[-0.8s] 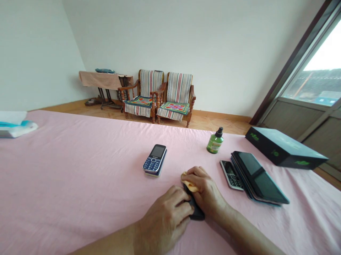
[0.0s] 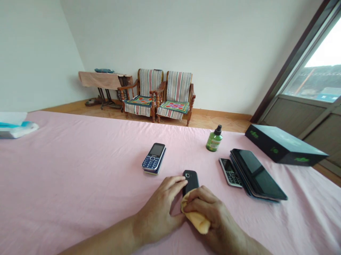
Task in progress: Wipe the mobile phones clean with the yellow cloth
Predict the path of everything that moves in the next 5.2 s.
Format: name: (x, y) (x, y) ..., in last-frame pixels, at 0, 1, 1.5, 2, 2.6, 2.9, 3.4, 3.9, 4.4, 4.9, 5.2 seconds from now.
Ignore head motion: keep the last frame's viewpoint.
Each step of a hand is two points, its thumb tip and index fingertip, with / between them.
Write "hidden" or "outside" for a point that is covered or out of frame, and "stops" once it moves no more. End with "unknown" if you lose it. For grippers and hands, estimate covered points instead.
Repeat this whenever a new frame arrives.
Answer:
yellow cloth: (196, 216) (193, 180) (208, 176) (204, 187) (211, 216) (214, 223) (214, 223) (204, 211) (188, 201) (202, 212) (195, 208)
left hand: (183, 213)/(191, 181) (187, 218)/(194, 184) (185, 217)/(192, 185) (186, 217)/(192, 185) (186, 216)/(192, 186) (188, 216)/(192, 186) (188, 216)/(193, 187) (189, 216)/(193, 186) (182, 214)/(193, 187) (185, 214)/(193, 188) (184, 214)/(195, 189)
right hand: (194, 218)/(182, 219) (191, 177)/(183, 178) (203, 173)/(197, 174) (205, 189)/(192, 187) (208, 211)/(198, 213) (211, 217)/(202, 223) (216, 220)/(205, 223) (205, 213)/(191, 213) (192, 218)/(187, 220) (201, 212)/(191, 217) (192, 207)/(187, 213)

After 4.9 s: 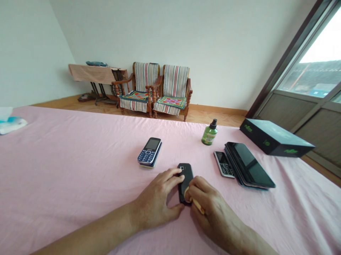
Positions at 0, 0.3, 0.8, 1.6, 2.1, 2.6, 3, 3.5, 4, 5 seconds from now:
yellow cloth: (195, 201) (189, 198) (188, 184) (186, 167) (188, 196) (197, 203) (192, 167) (198, 209) (186, 164) (189, 205)
left hand: (180, 204)/(187, 180) (179, 204)/(189, 180) (176, 198)/(187, 184) (180, 207)/(181, 182) (179, 204)/(183, 173) (183, 208)/(184, 173) (179, 206)/(183, 173) (180, 204)/(184, 173) (179, 204)/(184, 178) (176, 204)/(183, 177)
right hand: (195, 201)/(185, 206) (186, 197)/(181, 202) (179, 204)/(177, 204) (185, 166)/(176, 165) (187, 199)/(175, 201) (194, 200)/(183, 198) (190, 165)/(183, 167) (194, 208)/(182, 213) (185, 162)/(178, 162) (188, 204)/(176, 209)

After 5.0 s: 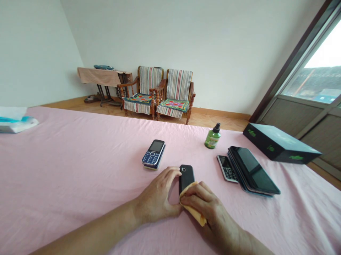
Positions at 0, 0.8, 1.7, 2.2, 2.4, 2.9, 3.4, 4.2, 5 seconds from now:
yellow cloth: (192, 208) (197, 178) (189, 178) (188, 178) (187, 177) (192, 175) (187, 175) (187, 175) (190, 173)
left hand: (179, 206)/(186, 179) (184, 204)/(189, 197) (187, 209)/(189, 201) stops
right hand: (191, 207)/(180, 211) (195, 178)/(187, 175) (190, 178)/(183, 180) (192, 180)/(181, 179) (192, 179)/(181, 179) (194, 174)/(185, 171) (191, 176)/(181, 176) (188, 177)/(182, 180) (192, 174)/(183, 175)

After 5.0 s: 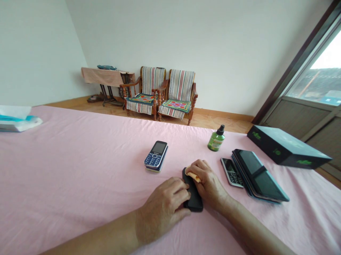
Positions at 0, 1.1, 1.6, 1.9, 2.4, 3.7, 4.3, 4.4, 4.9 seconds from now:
black mobile phone: (193, 191) (193, 190) (193, 191) (194, 193) (191, 188) (189, 185) (189, 185) (190, 185) (192, 188)
yellow cloth: (193, 176) (197, 172) (189, 174) (192, 175) (202, 213) (194, 208) (193, 207) (193, 206) (206, 193)
left hand: (190, 213)/(192, 204) (191, 214)/(193, 205) (190, 214)/(192, 205) (191, 214)/(193, 205) (193, 213)/(192, 181) (184, 211)/(189, 182) (184, 211)/(192, 187) (184, 211)/(192, 187) (187, 211)/(192, 182)
right hand: (196, 178)/(186, 178) (198, 173)/(187, 172) (193, 173)/(181, 173) (193, 172)/(184, 175) (211, 218)/(192, 203) (198, 206)/(189, 215) (188, 209)/(189, 211) (189, 208)/(189, 211) (209, 198)/(197, 192)

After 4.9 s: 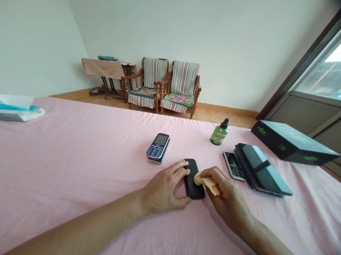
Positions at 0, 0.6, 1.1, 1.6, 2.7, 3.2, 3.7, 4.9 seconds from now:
black mobile phone: (193, 179) (192, 178) (192, 177) (192, 177) (195, 180) (194, 181) (193, 181) (194, 186)
yellow cloth: (208, 184) (198, 197) (193, 198) (193, 194) (215, 192) (218, 188) (211, 198) (201, 182)
left hand: (188, 201)/(193, 174) (195, 206)/(194, 174) (190, 203)/(195, 178) (187, 201)/(195, 180) (189, 196)/(194, 177) (193, 208)/(193, 177) (194, 207)/(194, 177) (192, 215)/(197, 181)
right hand: (210, 190)/(199, 184) (196, 194)/(193, 203) (188, 205)/(188, 203) (187, 203)/(188, 203) (217, 196)/(212, 198) (217, 191)/(209, 190) (214, 203)/(208, 208) (202, 184)/(192, 185)

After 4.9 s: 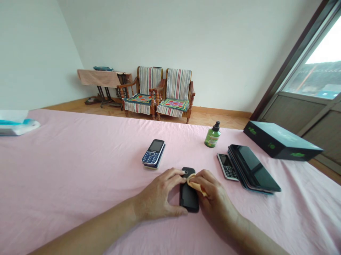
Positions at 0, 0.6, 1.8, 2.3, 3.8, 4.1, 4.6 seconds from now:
black mobile phone: (189, 190) (189, 190) (189, 186) (190, 185) (201, 194) (193, 194) (195, 196)
yellow cloth: (196, 185) (194, 171) (204, 196) (215, 187) (222, 192) (211, 197) (214, 191)
left hand: (188, 218)/(192, 184) (186, 218)/(189, 172) (189, 214)/(189, 186) (190, 211)/(192, 187) (195, 222)/(198, 196) (201, 232)/(190, 205) (196, 227)/(189, 170)
right hand: (197, 187)/(187, 189) (195, 173)/(187, 174) (191, 191)/(194, 198) (207, 177)/(203, 181) (213, 181)/(211, 188) (205, 188)/(203, 191) (208, 178)/(204, 184)

